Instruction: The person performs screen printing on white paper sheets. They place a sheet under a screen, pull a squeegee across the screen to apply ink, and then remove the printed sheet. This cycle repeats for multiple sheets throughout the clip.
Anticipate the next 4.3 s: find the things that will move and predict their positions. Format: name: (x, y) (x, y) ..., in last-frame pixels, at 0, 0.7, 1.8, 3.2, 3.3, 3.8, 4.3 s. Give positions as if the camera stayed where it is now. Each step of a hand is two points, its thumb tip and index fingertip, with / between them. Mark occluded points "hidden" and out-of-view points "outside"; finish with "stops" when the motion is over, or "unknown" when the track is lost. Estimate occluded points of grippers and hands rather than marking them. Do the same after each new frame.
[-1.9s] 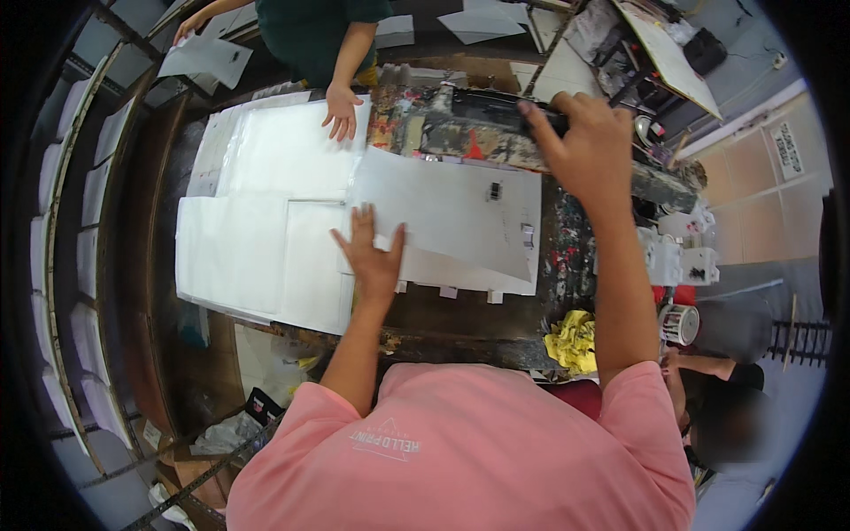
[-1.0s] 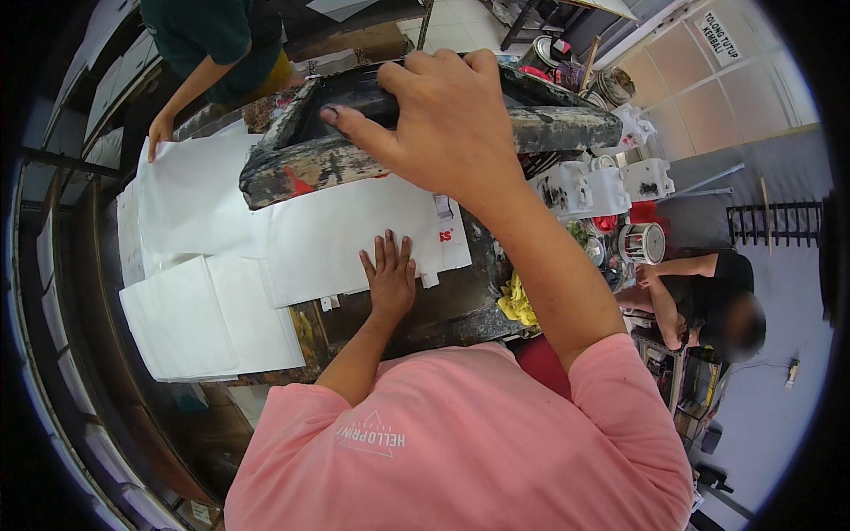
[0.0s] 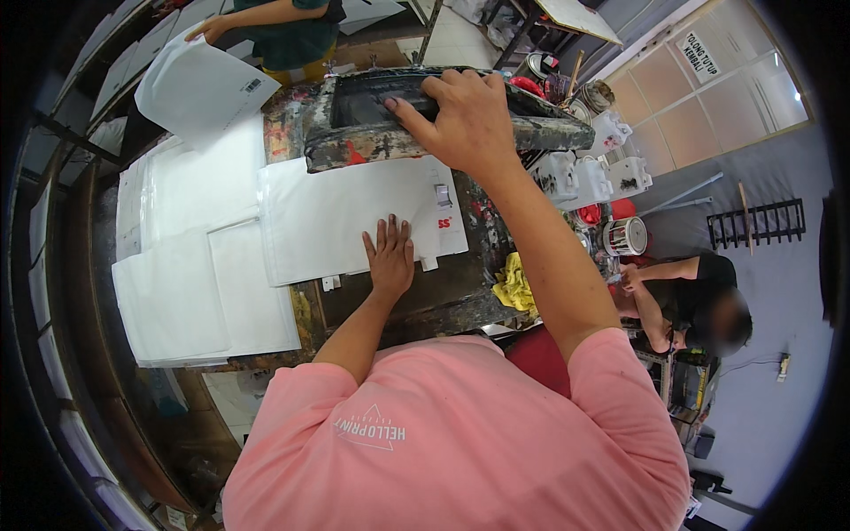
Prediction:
ink-stained screen printing frame: (432, 114) (431, 111) (432, 108) (432, 101) (429, 103) (417, 112) (419, 166)
small black squeegee: (420, 102) (417, 95) (417, 95) (415, 82) (414, 83) (432, 86) (426, 236)
left hand: (409, 244)/(403, 222) (413, 247)/(403, 223) (438, 241)/(424, 211) (409, 252)/(400, 227) (410, 253)/(402, 228) (415, 243)/(396, 214) (331, 263)/(372, 273)
right hand: (393, 111)/(428, 97) (391, 101)/(429, 89) (389, 102)/(427, 90) (388, 87)/(427, 75) (387, 87)/(428, 77) (401, 93)/(433, 79) (432, 251)/(421, 230)

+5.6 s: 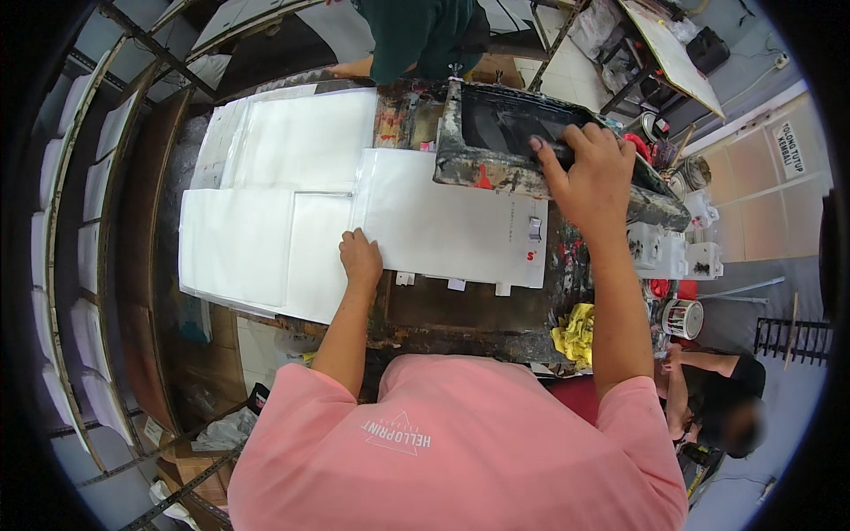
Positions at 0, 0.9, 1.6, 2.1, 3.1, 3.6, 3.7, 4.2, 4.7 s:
ink-stained screen printing frame: (545, 150) (565, 152) (544, 132) (530, 189) (521, 189) (551, 154) (546, 145) (553, 134) (558, 150)
small black squeegee: (558, 151) (550, 142) (569, 117) (518, 231) (507, 220) (557, 154) (552, 141) (560, 116) (548, 139)
white paper sheet: (452, 219) (405, 212) (302, 30) stops
white paper sheet: hidden (395, 210) (395, 210) (395, 210) (395, 210) (395, 210) (395, 210) (466, 214) (373, 156)
left hand: (371, 243)/(359, 229) (333, 190)/(308, 176) (494, 282)/(496, 256) (394, 252)/(447, 254) (411, 264)/(431, 279) (444, 223)/(443, 208) (390, 225)/(377, 214) (383, 210)/(377, 219) (440, 234)/(438, 207)
right hand: (534, 144)/(566, 142) (528, 137)/(562, 137) (540, 110)/(571, 103) (519, 241)/(525, 216) (512, 232)/(508, 214) (532, 148)/(566, 148) (528, 137)/(563, 138) (536, 106)/(569, 117) (527, 133)/(559, 135)

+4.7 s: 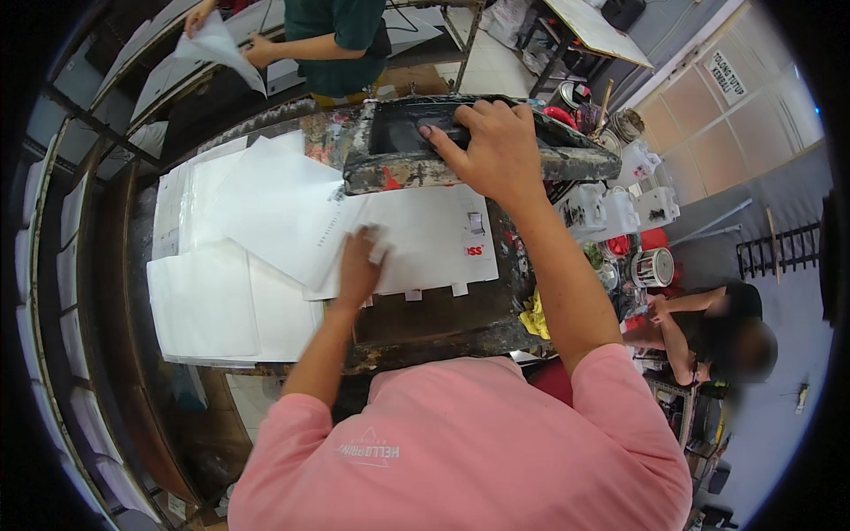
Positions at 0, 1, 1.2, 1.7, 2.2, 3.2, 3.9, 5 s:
ink-stained screen printing frame: (465, 142) (469, 133) (471, 137) (454, 193) (454, 193) (454, 193) (454, 167) (461, 142)
small black squeegee: (452, 134) (449, 105) (450, 119) (445, 186) (430, 153) (437, 214) (467, 207) (459, 137)
white paper sheet: (418, 242) (418, 242) (418, 242) (418, 242) (418, 242) (418, 242) (418, 242) (356, 228)
left hand: (387, 251)/(379, 226) (452, 280)/(445, 252) (448, 263)/(435, 233) (364, 283)/(397, 289) (366, 293)/(397, 295) (366, 291)/(391, 309) (367, 285)/(392, 243) (295, 262)/(270, 242)
right hand: (427, 135)/(463, 127) (424, 109)/(462, 99) (424, 125)/(462, 113) (458, 194)/(447, 178) (436, 160)/(428, 146) (445, 220)/(435, 206) (446, 213)/(474, 190) (436, 136)/(471, 128)

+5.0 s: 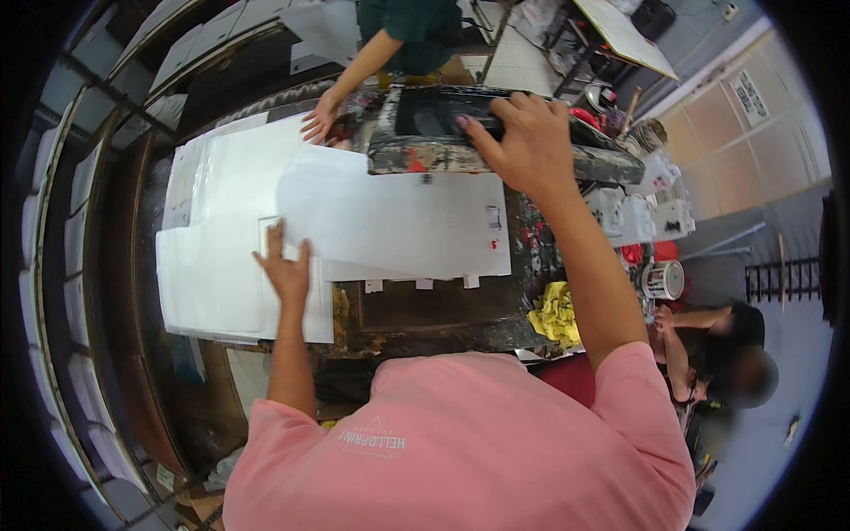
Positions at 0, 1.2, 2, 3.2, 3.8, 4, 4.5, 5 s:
ink-stained screen printing frame: (489, 133) (484, 172) (472, 192) (482, 122) (494, 136) (491, 131) (493, 128) (495, 141)
small black squeegee: (486, 127) (474, 210) (453, 164) (494, 108) (488, 135) (484, 126) (486, 118) (485, 138)
white paper sheet: (372, 212) (331, 46) (331, 46) (331, 46) hidden hidden hidden hidden
white paper sheet: (481, 239) (481, 239) (481, 239) (410, 202) (313, 76) stops
left hand: (308, 242)/(283, 220) (350, 253)/(394, 244) (369, 272)/(399, 286) (379, 249)/(348, 226) (430, 265)/(425, 235) (470, 269)/(461, 240) (456, 261)/(455, 239) (451, 249)/(451, 231)
right hand: (463, 125)/(499, 120) (472, 223)/(481, 195) (462, 176)/(454, 159) (465, 113)/(499, 102) (465, 135)/(498, 126) (462, 128)/(499, 117) (461, 120)/(498, 110) (464, 138)/(497, 128)

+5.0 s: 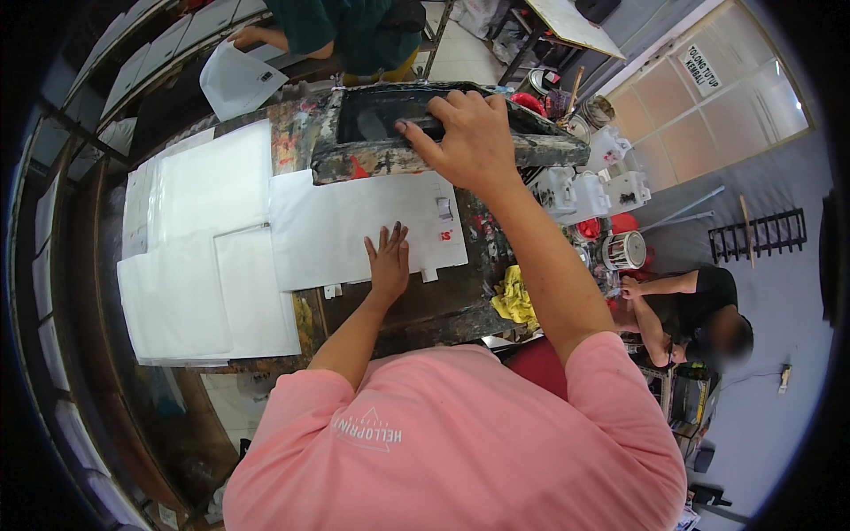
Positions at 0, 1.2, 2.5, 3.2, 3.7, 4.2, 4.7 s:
ink-stained screen printing frame: (436, 130) (432, 128) (420, 182) (423, 137) (423, 108) (432, 118) (435, 121)
small black squeegee: (425, 127) (433, 117) (399, 168) (432, 156) (432, 99) (430, 109) (426, 108)
white paper sheet: (368, 228) (368, 228) (368, 228) (368, 228) (368, 228) (337, 217) (262, 203)
left hand: (405, 244)/(404, 227) (410, 266)/(403, 240) (337, 276)/(358, 302) (368, 246)/(359, 212) (355, 287)/(310, 273) (287, 243)/(260, 230) (411, 265)/(407, 241)
right hand: (404, 130)/(437, 117) (406, 121)/(438, 108) (409, 180)/(399, 166) (413, 160)/(443, 146) (409, 99)/(440, 89) (408, 109)/(438, 102) (400, 112)/(438, 105)

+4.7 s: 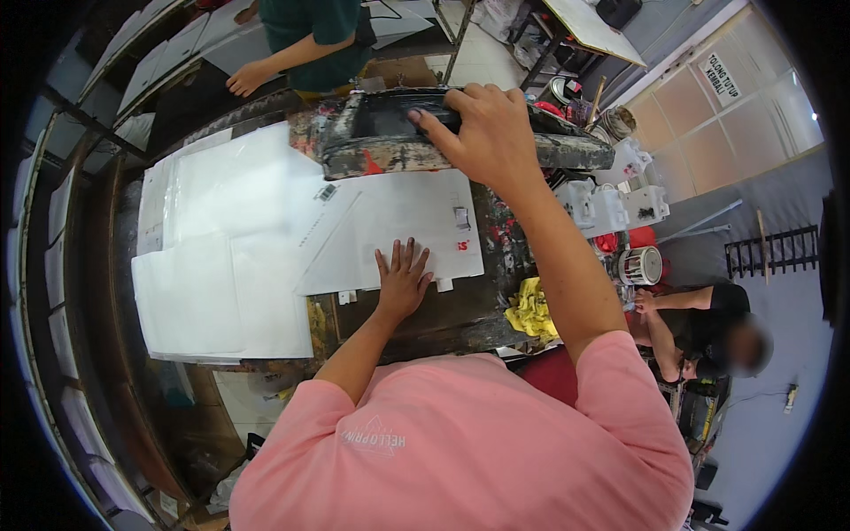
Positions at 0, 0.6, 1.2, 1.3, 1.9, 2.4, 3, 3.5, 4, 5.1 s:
ink-stained screen printing frame: (452, 133) (452, 124) (441, 176) (441, 183) (433, 191) (440, 178) (451, 124) (452, 116) (453, 141) (439, 125)
small black squeegee: (442, 119) (437, 105) (439, 215) (436, 233) (422, 186) (445, 244) (454, 137) (445, 100) (439, 128) (455, 99)
white paper sheet: (398, 228) (398, 228) (398, 228) (398, 228) (398, 228) (398, 228) (398, 228) (372, 225) (269, 245) (136, 178)
left hand: (426, 273)/(423, 249) (434, 279)/(431, 254) (334, 264)/(374, 251) (334, 274)/(377, 272) (346, 286)/(374, 298) (346, 273)/(388, 270) (365, 285)/(326, 268) (354, 246)/(317, 231) (275, 258)/(237, 251) (435, 274)/(422, 246)
right hand: (416, 123)/(455, 116) (410, 109)/(449, 98) (439, 227)/(444, 200) (448, 243)/(440, 223) (422, 201)/(416, 184) (443, 253)/(447, 232) (428, 138)/(457, 127) (424, 100)/(455, 94) (417, 128)/(452, 121) (422, 104)/(453, 93)

